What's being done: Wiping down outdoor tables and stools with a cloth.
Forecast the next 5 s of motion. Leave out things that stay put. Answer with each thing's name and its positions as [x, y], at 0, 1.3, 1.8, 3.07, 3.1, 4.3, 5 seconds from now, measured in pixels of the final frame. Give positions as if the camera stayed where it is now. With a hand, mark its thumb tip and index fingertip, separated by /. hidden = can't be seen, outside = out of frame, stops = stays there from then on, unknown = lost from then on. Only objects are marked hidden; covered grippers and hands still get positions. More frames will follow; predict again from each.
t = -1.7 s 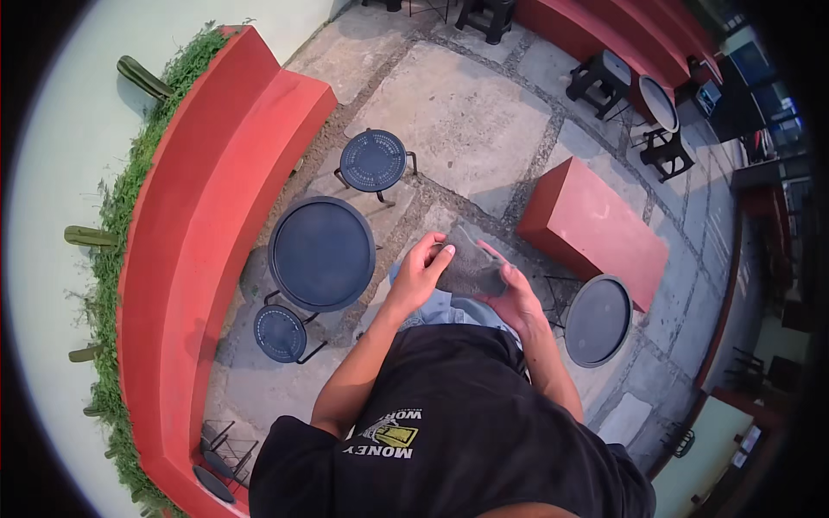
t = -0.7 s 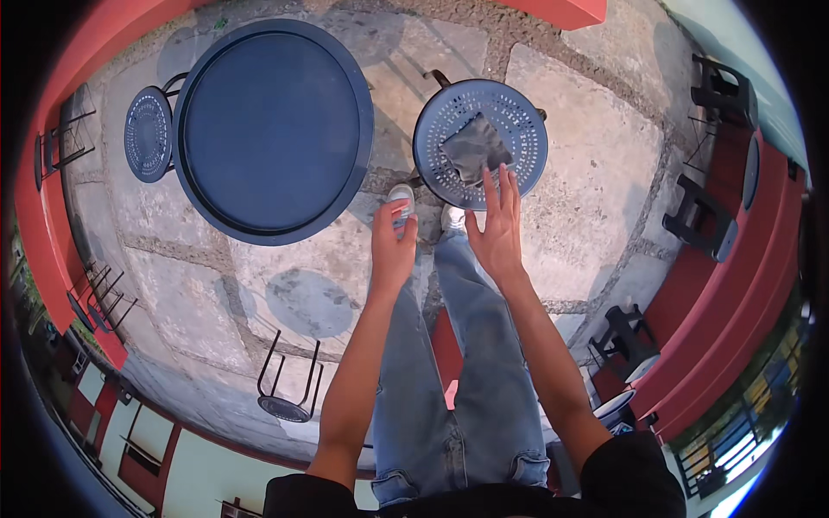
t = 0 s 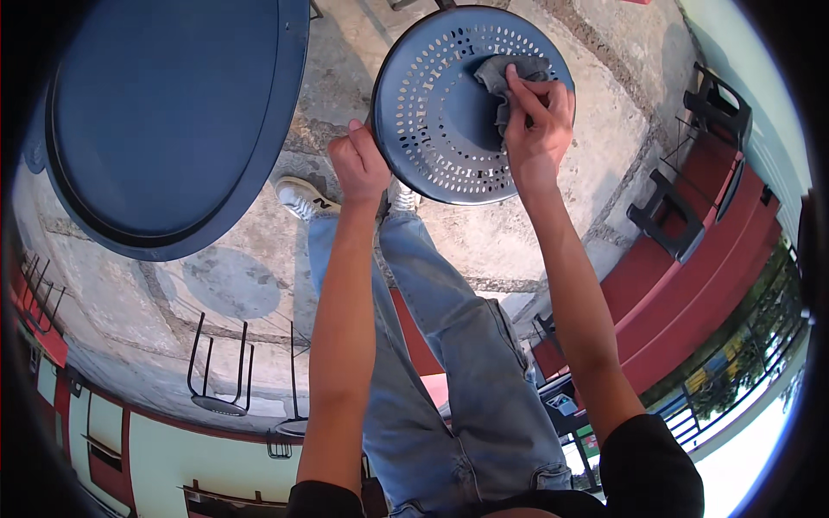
grey cleaning cloth: [509, 84] [514, 31] [450, 38] [486, 174] [501, 167] [424, 159] [531, 219]
left hand: [358, 118]/[380, 145] [335, 120]/[355, 138] [337, 122]/[355, 136] [329, 130]/[346, 139] [330, 128]/[345, 139] [356, 118]/[380, 135] [332, 229]/[335, 219]
right hand: [511, 112]/[500, 81] [508, 53]/[507, 28] [450, 71]/[438, 43] [490, 197]/[479, 178] [503, 184]/[492, 163] [435, 195]/[428, 192] [553, 194]/[529, 179]

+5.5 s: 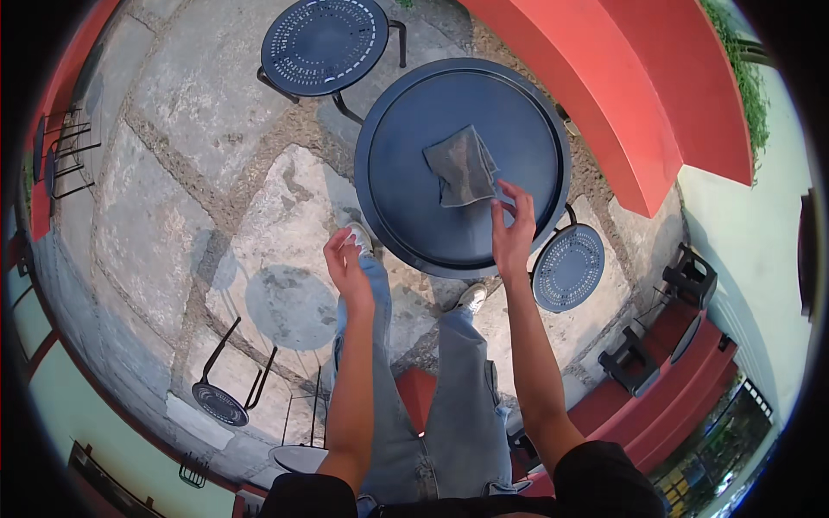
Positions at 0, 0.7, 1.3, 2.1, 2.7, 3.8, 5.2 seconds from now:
grey cleaning cloth: [461, 166] [422, 228] [402, 143] [510, 126] [528, 231] [393, 181] [473, 95]
left hand: [347, 241]/[344, 231] [368, 155]/[378, 161] [372, 149]/[381, 164] [383, 151]/[382, 162] [378, 154]/[377, 163] [369, 150]/[380, 153] [378, 129]/[377, 117]
right hand: [495, 200]/[504, 178] [426, 236]/[412, 219] [401, 137]/[397, 128] [506, 125]/[534, 106] [528, 231]/[552, 217] [391, 153]/[397, 171] [440, 113]/[462, 88]

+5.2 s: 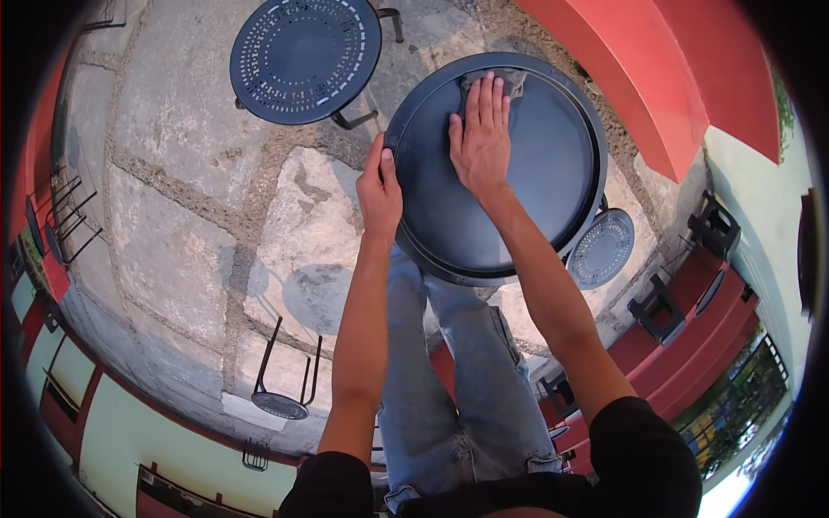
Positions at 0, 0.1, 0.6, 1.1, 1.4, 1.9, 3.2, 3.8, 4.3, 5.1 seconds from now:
grey cleaning cloth: [490, 91] [445, 106] [412, 178] [544, 101] [572, 140] [528, 241] [532, 115] [555, 195] [475, 225] [559, 202]
left hand: [386, 149]/[382, 130] [386, 150]/[382, 132] [383, 155]/[378, 137] [377, 153]/[364, 139] [374, 147]/[359, 135] [382, 138]/[372, 135] [396, 153]/[399, 162] [388, 153]/[391, 158] [370, 159]/[373, 160] [379, 157]/[382, 159]
right hand: [453, 116]/[475, 83] [427, 147]/[435, 109] [427, 220]/[403, 192] [509, 123]/[540, 95] [536, 148]/[571, 137] [501, 229]/[532, 237] [522, 127]/[533, 105] [526, 207]/[554, 185] [459, 247]/[467, 213] [536, 212]/[562, 193]

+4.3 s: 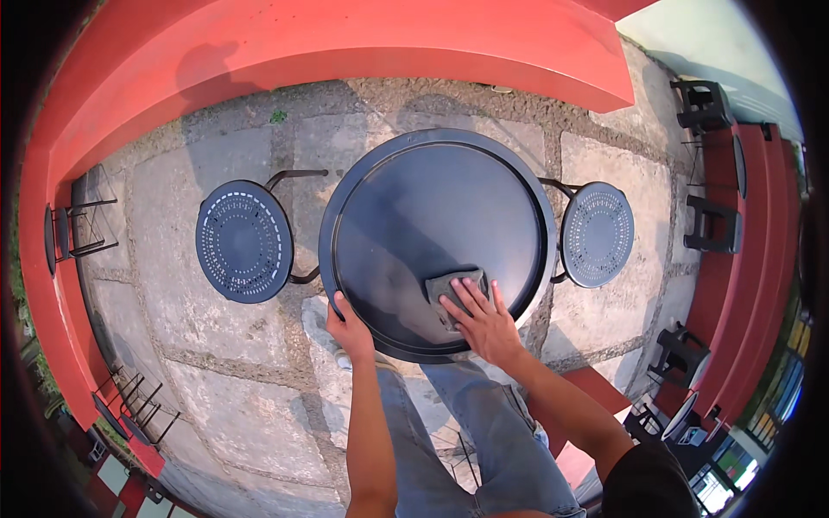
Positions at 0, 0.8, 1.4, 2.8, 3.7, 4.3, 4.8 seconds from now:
grey cleaning cloth: [457, 295] [522, 224] [491, 224] [544, 487] outside [232, 269] [256, 271]
left hand: [338, 292]/[346, 288] [341, 288]/[352, 285] [341, 275]/[346, 266] [223, 453]/[229, 436] [164, 380]/[174, 371] [135, 264]/[141, 253] [248, 207]/[256, 179]
right hand: [456, 322]/[442, 290] [507, 248]/[518, 214] [489, 255]/[488, 218] [540, 509]/[559, 470] outside [217, 302]/[237, 275] [223, 273]/[250, 262]

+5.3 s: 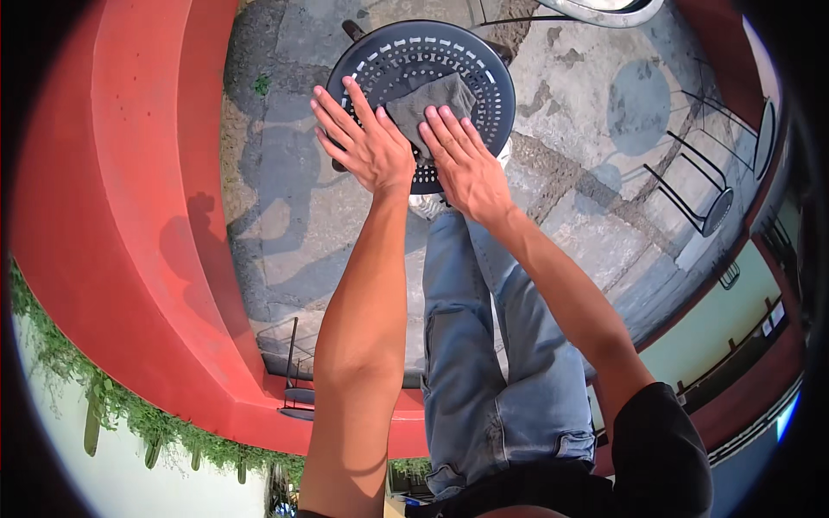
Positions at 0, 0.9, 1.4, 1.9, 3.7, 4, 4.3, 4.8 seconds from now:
grey cleaning cloth: [431, 111] [387, 42] [456, 124] [462, 172] [391, 167] [410, 173] [467, 138] [484, 120]
left hand: [378, 108]/[347, 77] [380, 108]/[346, 80] [385, 107]/[351, 76] [385, 107]/[353, 74] [332, 142]/[357, 152] [324, 142]/[347, 153] [340, 144]/[334, 140] [309, 144]/[313, 128]
right hand: [444, 162]/[428, 123] [387, 93]/[365, 49] [460, 172]/[444, 131] [473, 212]/[451, 177] [404, 128]/[381, 89] [413, 203]/[381, 184] [450, 169]/[453, 132] [457, 151]/[469, 113]

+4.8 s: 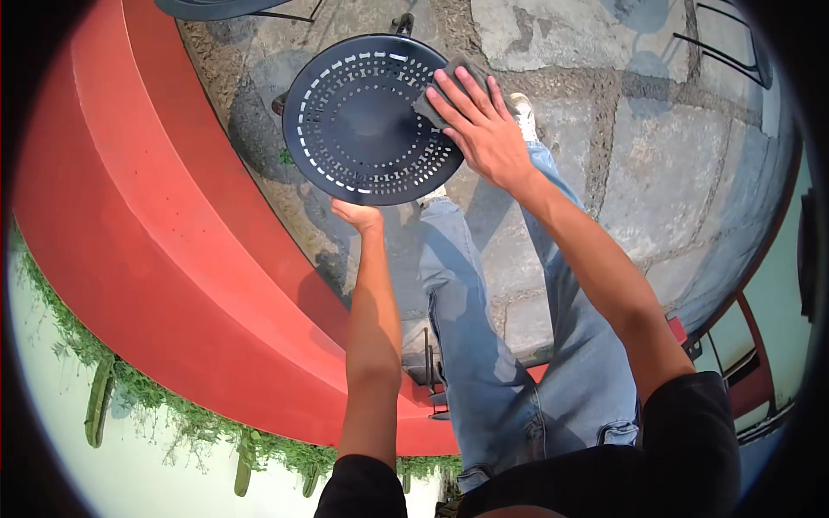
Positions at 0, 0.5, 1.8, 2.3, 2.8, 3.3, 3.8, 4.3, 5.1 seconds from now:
grey cleaning cloth: [453, 93] [560, 168] [452, 138] [448, 118] [483, 155] [447, 50] [454, 57] [470, 41] [426, 44]
left hand: [345, 191]/[347, 175] [329, 189]/[298, 184] [400, 81]/[349, 76] [392, 87]/[331, 84] [403, 89]/[342, 84] [418, 89]/[373, 77] [427, 89]/[384, 72] stops
right hand: [452, 135]/[434, 98] [593, 185]/[572, 155] [461, 132]/[458, 128] [448, 103]/[443, 107] [484, 137]/[484, 162] [462, 39]/[446, 52] [455, 33]/[429, 48] [470, 31]/[468, 46] [423, 27]/[413, 37]

